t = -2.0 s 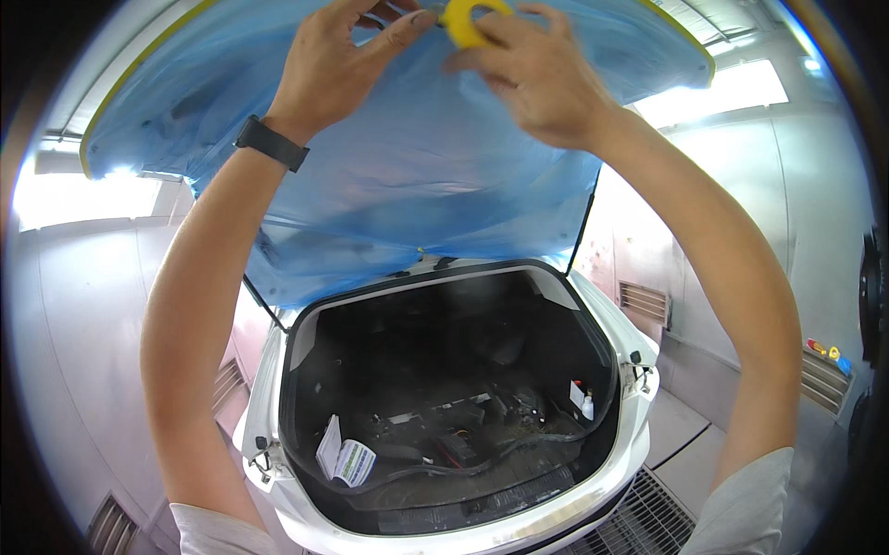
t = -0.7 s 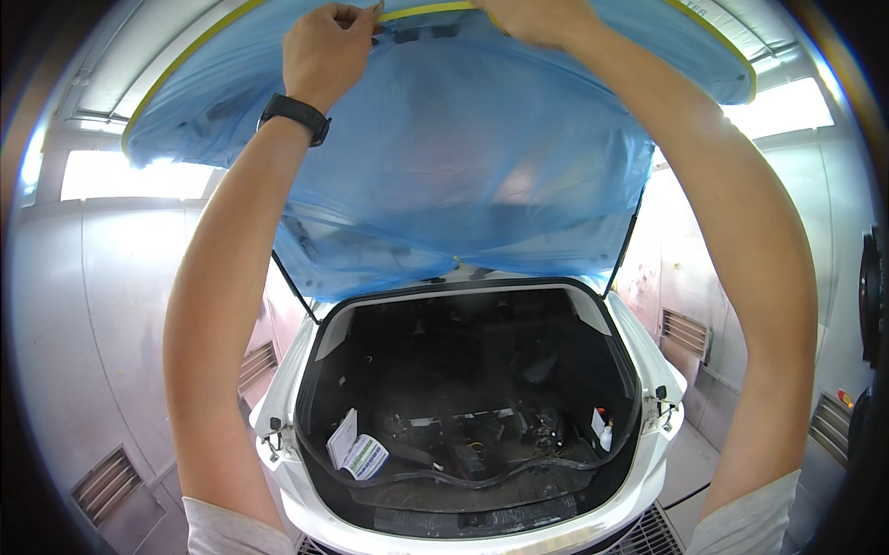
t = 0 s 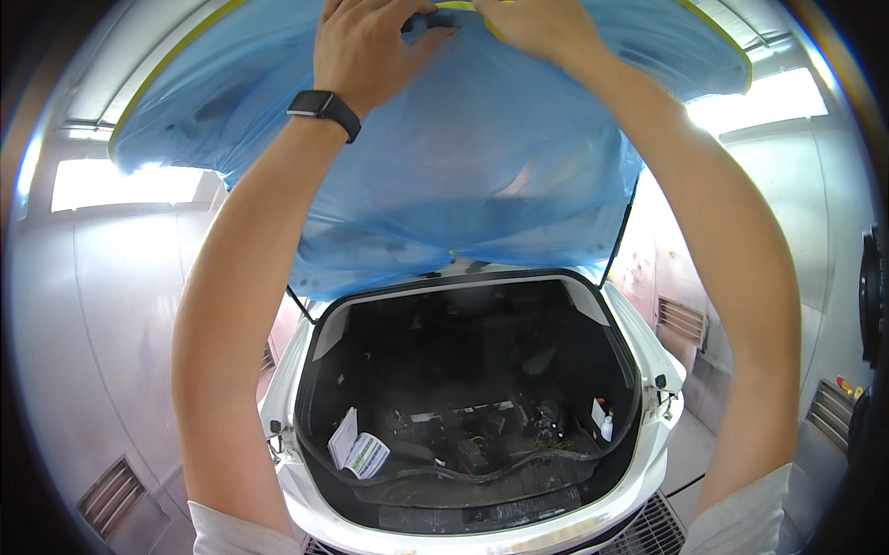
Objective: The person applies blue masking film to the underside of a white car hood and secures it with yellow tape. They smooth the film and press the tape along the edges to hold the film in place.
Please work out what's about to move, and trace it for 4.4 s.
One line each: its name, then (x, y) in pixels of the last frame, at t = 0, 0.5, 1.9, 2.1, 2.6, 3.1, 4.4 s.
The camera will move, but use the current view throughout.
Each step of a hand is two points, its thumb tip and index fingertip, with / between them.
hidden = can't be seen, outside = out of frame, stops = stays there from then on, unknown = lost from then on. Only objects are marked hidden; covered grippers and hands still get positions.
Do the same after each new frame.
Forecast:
yellow masking tape roll: (495, 24) (452, 68) (367, 47) (356, 40) hidden hidden (527, 36)
left hand: (438, 34)/(425, 18) (423, 29)/(422, 13) (355, 43)/(354, 40) (359, 32)/(355, 28) (358, 36)/(349, 28) (420, 29)/outside (389, 54)/(393, 2)
right hand: (481, 1)/(503, 18) (477, 35)/(463, 47) (367, 43)/(370, 31) (344, 23)/(337, 21) outside outside (509, 36)/(492, 5)

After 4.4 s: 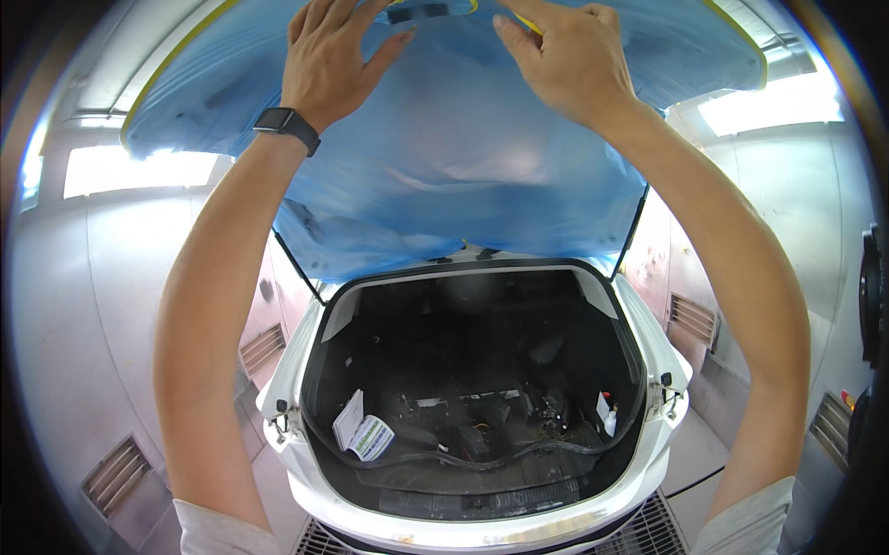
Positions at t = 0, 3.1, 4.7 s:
left hand: (393, 42)/outside outside outside
right hand: (509, 23)/outside outside unknown

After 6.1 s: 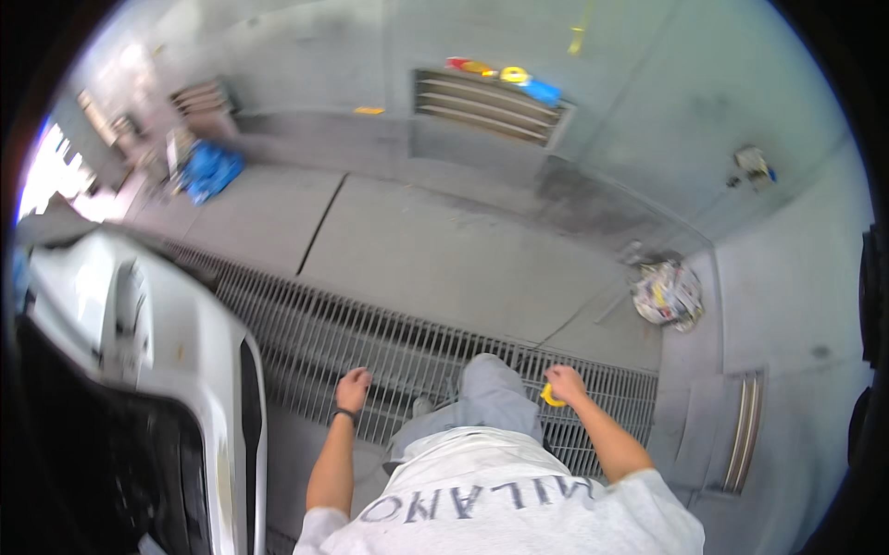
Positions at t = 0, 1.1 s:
yellow masking tape roll: (554, 394) (559, 124)
left hand: (366, 377)/(367, 374) (406, 256)/(396, 253)
right hand: (546, 372)/(548, 374) (552, 107)/(558, 112)

